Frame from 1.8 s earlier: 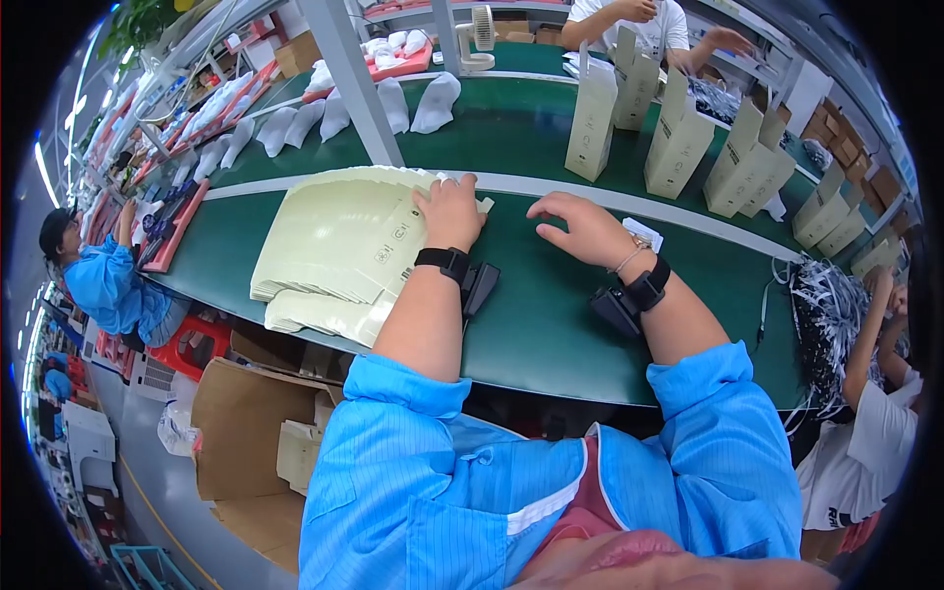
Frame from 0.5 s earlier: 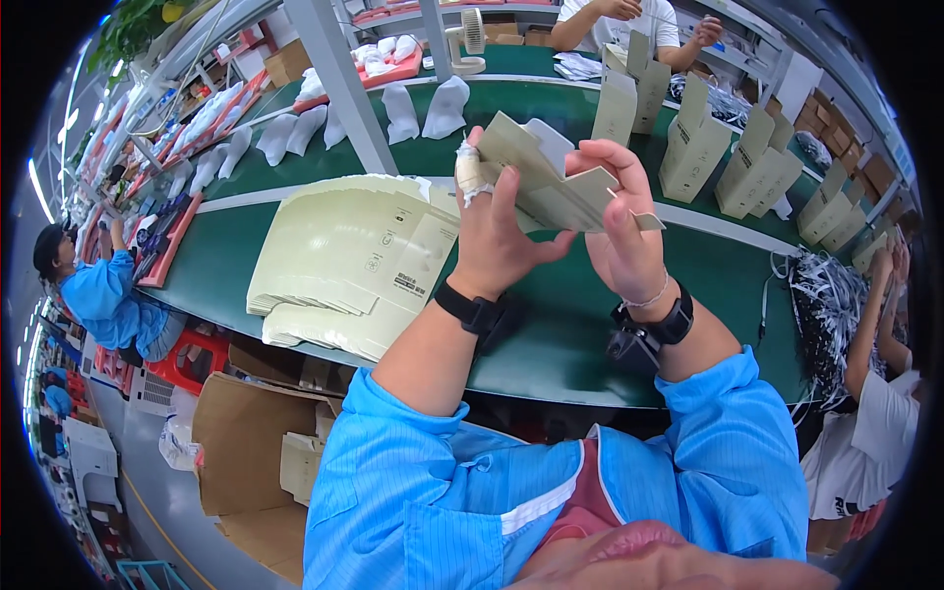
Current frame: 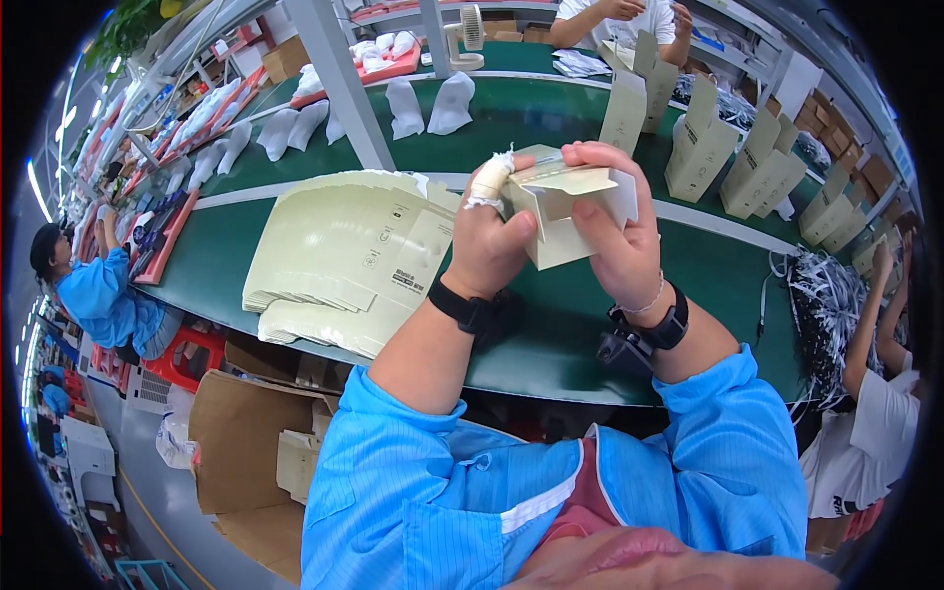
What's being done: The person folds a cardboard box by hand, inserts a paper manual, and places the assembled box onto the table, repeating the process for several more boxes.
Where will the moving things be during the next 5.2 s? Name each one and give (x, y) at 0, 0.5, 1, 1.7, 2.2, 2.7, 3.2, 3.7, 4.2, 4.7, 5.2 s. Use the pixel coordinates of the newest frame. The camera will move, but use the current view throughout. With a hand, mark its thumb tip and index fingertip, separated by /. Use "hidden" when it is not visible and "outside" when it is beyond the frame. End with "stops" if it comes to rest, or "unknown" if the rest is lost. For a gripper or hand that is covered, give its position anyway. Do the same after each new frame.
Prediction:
pale green cardboard box: (568, 209) (515, 203) (479, 163) (537, 182) (560, 178) (504, 122) (520, 105) stops
pale green cardboard box: hidden hidden hidden hidden hidden hidden (382, 254) (418, 246) (468, 162) (486, 173) (497, 191)
white paper manual: (611, 255) (611, 255) (611, 255) (621, 241) (605, 157) hidden hidden hidden hidden hidden hidden
left hand: (539, 220)/(510, 158) (539, 215)/(518, 165) (514, 186)/(450, 117) (530, 190)/(491, 147) (559, 237)/(543, 164) (507, 191)/(466, 147) (474, 221)/(456, 185) (500, 202)/(502, 164) (517, 216)/(482, 119) (538, 208)/(505, 154) (538, 215)/(526, 174)
right hand: (577, 212)/(584, 126) (567, 219)/(546, 176) (570, 216)/(574, 142) (620, 251)/(622, 237) (608, 174)/(603, 164) (549, 116)/(550, 101) (584, 141)/(587, 110) (521, 232)/(516, 193) (565, 155)/(581, 103) (592, 174)/(579, 123) (558, 186)/(547, 130)

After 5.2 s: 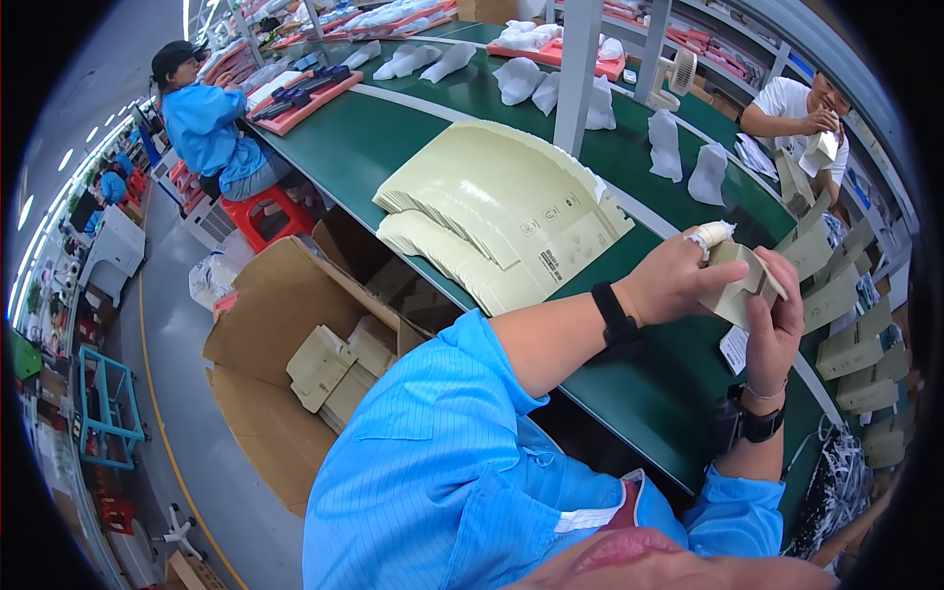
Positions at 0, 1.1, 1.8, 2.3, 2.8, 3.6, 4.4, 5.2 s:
pale green cardboard box: (737, 283) (702, 230) (744, 266) (745, 243) (779, 243) (798, 248) stops
pale green cardboard box: hidden hidden hidden hidden (542, 228) (681, 229) (714, 246) (699, 242)
white paper manual: (735, 348) (735, 348) (817, 272) hidden hidden hidden hidden hidden
left hand: (721, 302)/(743, 271) (702, 260)/(667, 181) (699, 282)/(697, 208) (691, 271)/(702, 201) (624, 252)/(630, 199) (686, 272)/(706, 196) (685, 285)/(712, 248) (677, 276)/(705, 226)
right hand: (764, 300)/(775, 248) (719, 356)/(728, 306) (800, 298)/(804, 291) (738, 258)/(747, 244) (785, 246)/(800, 228) (724, 259)/(719, 249) (753, 261)/(757, 208) (712, 253)/(717, 220)

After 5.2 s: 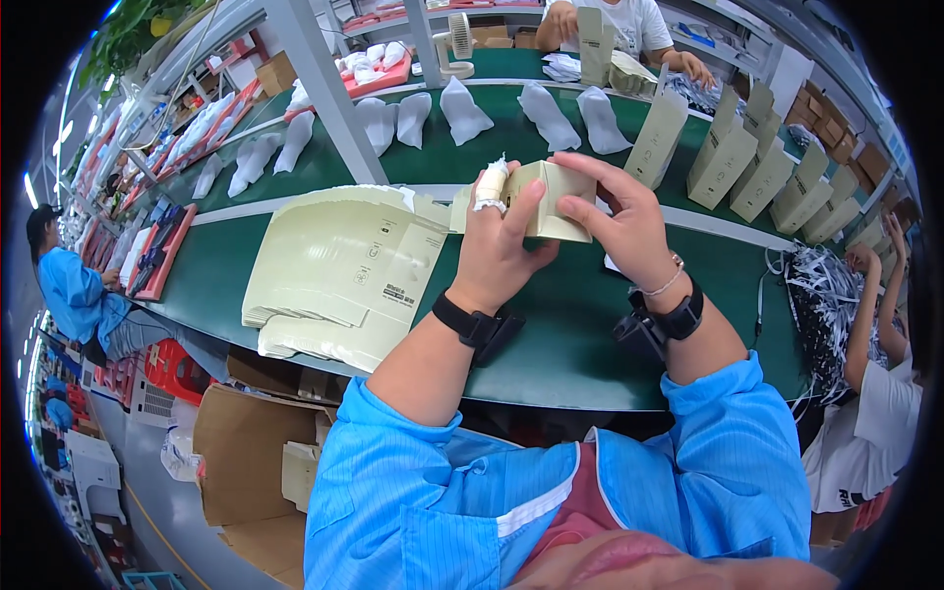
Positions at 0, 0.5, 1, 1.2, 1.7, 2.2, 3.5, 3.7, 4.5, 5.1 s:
pale green cardboard box: (546, 201) (534, 186) (506, 185) (502, 184) (491, 176) (489, 168) (527, 115) stops
pale green cardboard box: hidden hidden hidden hidden hidden hidden (383, 251) (404, 239) (463, 143) (474, 196)
white paper manual: (611, 263) (610, 253) (610, 245) (607, 244) (602, 241) (599, 179) hidden hidden hidden hidden
left hand: (550, 240)/(540, 183) (524, 196)/(464, 147) (519, 200)/(459, 146) (516, 201)/(459, 148) (511, 203)/(458, 146) (512, 206)/(463, 146) (465, 204)/(463, 171) (503, 213)/(489, 162) (483, 209)/(431, 139) (494, 231)/(483, 187)
right hand: (565, 203)/(553, 166) (574, 250)/(563, 195) (612, 278)/(615, 250) (609, 272)/(614, 251) (599, 256)/(607, 242) (614, 214)/(619, 210) (531, 194)/(533, 154) (495, 220)/(499, 202) (536, 143)/(550, 91) (507, 180)/(494, 119)

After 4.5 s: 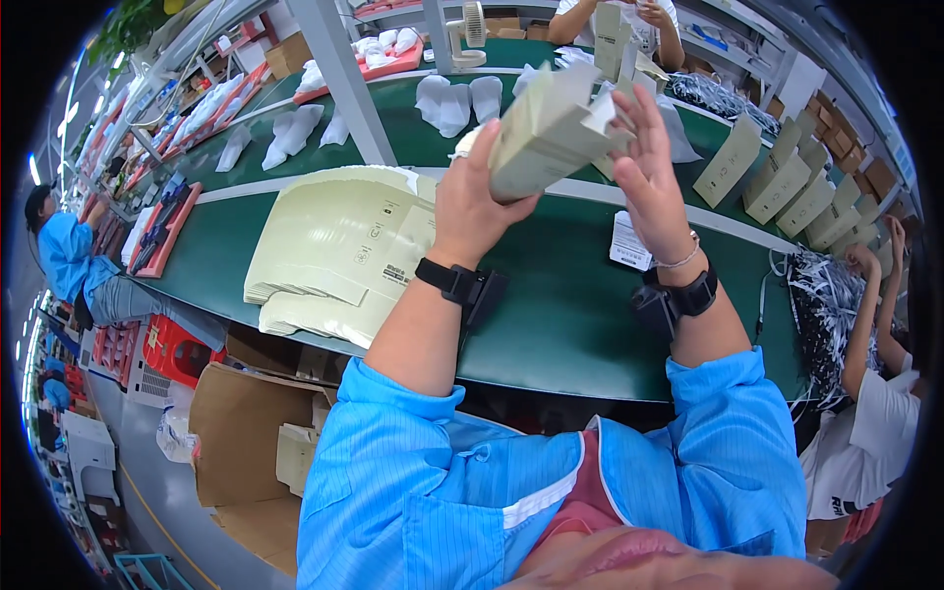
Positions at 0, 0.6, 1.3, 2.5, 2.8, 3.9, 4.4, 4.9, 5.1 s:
pale green cardboard box: (546, 133) (523, 184) (488, 186) (480, 176) (484, 172) (592, 122) (580, 116) stops
pale green cardboard box: hidden hidden hidden hidden hidden (372, 241) (416, 224) (489, 154) (506, 152)
white paper manual: (630, 240) (630, 240) (630, 240) (611, 228) (634, 118) hidden hidden hidden hidden
left hand: (542, 200)/(506, 124) (552, 224)/(559, 179) (544, 212)/(498, 137) (526, 200)/(498, 145) (532, 212)/(509, 149) (453, 208)/(434, 173) (498, 199)/(496, 158) (497, 212)/(466, 126) (501, 199)/(463, 135)
right hand: (621, 144)/(630, 94) (596, 176)/(579, 114) (568, 210)/(555, 151) (614, 218)/(618, 213) (667, 139)/(667, 135) (624, 110)/(631, 85) (510, 207)/(507, 181) (547, 144)/(555, 103) (533, 149)/(543, 101)

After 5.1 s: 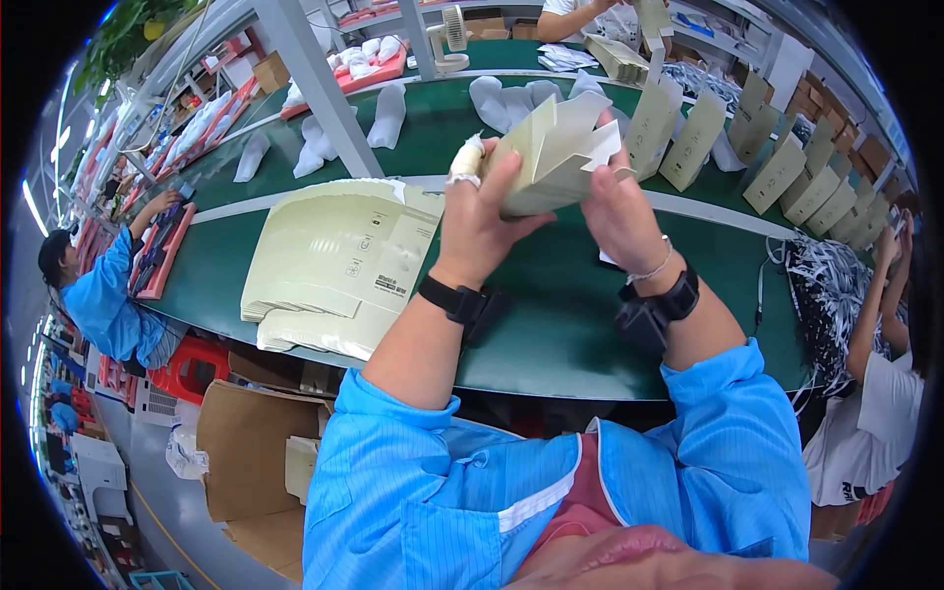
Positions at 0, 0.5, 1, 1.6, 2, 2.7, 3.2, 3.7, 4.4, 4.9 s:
pale green cardboard box: (552, 159) (543, 195) (540, 198) (510, 172) (512, 163) (563, 193) (579, 150) (619, 116) (683, 130) (683, 130)
white paper manual: (608, 255) (608, 255) (608, 255) (605, 245) (605, 242) (632, 126) hidden hidden hidden hidden
left hand: (540, 209)/(508, 140) (538, 225)/(535, 173) (531, 224)/(517, 164) (497, 185)/(462, 150) (493, 191)/(451, 146) (521, 229)/(491, 146) (532, 200)/(508, 141) (520, 213)/(520, 180) (506, 259)/(524, 218) (499, 259)/(518, 217)
right hand: (585, 156)/(586, 105) (553, 195)/(543, 149) (545, 195)/(531, 159) (559, 261)/(534, 217) (593, 260)/(595, 236) (621, 157)/(610, 152) (599, 171)/(601, 145) (617, 139)/(616, 114) (507, 289)/(494, 259) (497, 283)/(488, 259)

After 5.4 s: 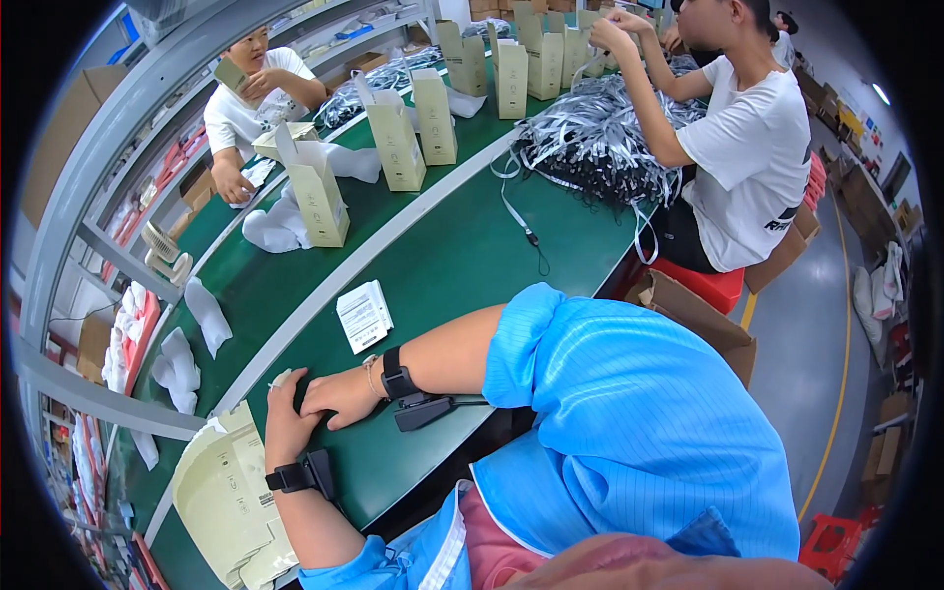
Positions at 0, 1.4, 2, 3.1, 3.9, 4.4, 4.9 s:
left hand: (317, 411)/(301, 370) (332, 407)/(312, 369) (335, 397)/(316, 360) stops
right hand: (334, 429)/(311, 421) (342, 421)/(326, 418) (345, 415)/(319, 410) (347, 409)/(321, 401) stops

